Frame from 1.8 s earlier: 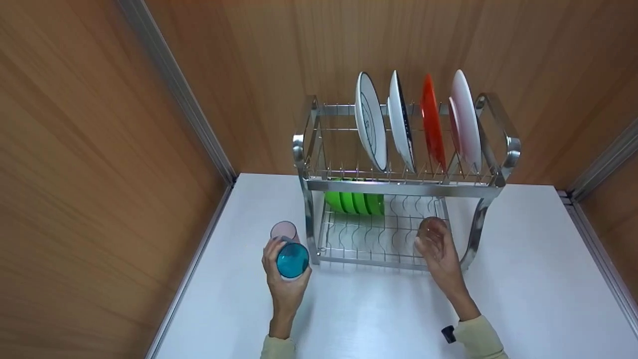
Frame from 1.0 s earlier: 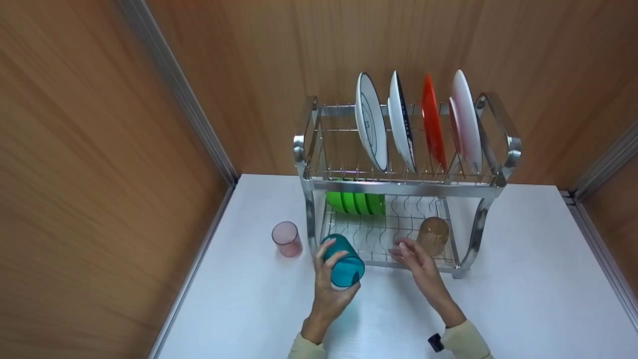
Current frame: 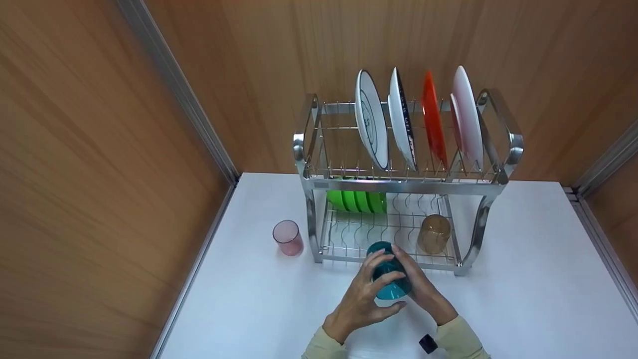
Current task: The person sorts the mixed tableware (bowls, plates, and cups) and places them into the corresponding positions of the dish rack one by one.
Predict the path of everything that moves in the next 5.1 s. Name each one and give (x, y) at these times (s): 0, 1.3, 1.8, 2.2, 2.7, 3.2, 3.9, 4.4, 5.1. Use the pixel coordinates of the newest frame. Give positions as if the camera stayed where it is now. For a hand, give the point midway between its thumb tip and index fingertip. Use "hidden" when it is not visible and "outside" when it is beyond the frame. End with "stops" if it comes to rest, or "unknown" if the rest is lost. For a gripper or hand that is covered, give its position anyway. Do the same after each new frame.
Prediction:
teal translucent cup: (389, 270) (389, 244) (391, 238) (392, 237) (390, 236) stops
pink translucent cup: (288, 237) (288, 237) (288, 237) (288, 237) (288, 237) (288, 237) (286, 236) (281, 244) (288, 254)
left hand: (399, 288) (338, 255) (299, 251) (291, 247) (289, 246) (285, 241) (282, 235) (281, 242) (287, 249)
right hand: (386, 247) (386, 233) (385, 230) (384, 228) (383, 228) (381, 225) (380, 224) (384, 224) (392, 221)

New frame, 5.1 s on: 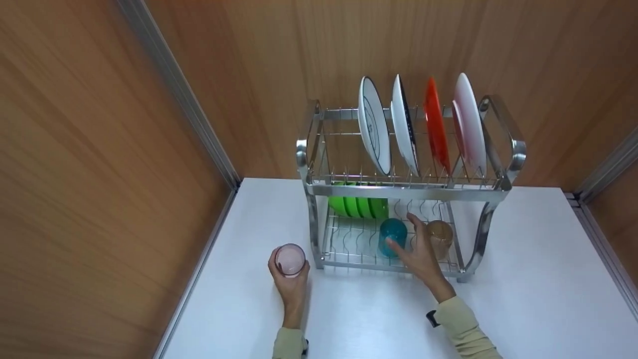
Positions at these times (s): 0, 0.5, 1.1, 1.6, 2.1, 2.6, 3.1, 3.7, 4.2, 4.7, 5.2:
pink translucent cup: (290, 260) (311, 269) (344, 273) (365, 276) (375, 282) (374, 280) (371, 276) (368, 263) (364, 254) (361, 246) hidden
left hand: (289, 256) (312, 264) (348, 270) (368, 277) (383, 292) (382, 286) (376, 286) (368, 284) (355, 275) (330, 264) unknown
right hand: (394, 228) (400, 233) (388, 250) (375, 258) (372, 260) (369, 256) (359, 255) (353, 255) (352, 246) (349, 240) unknown

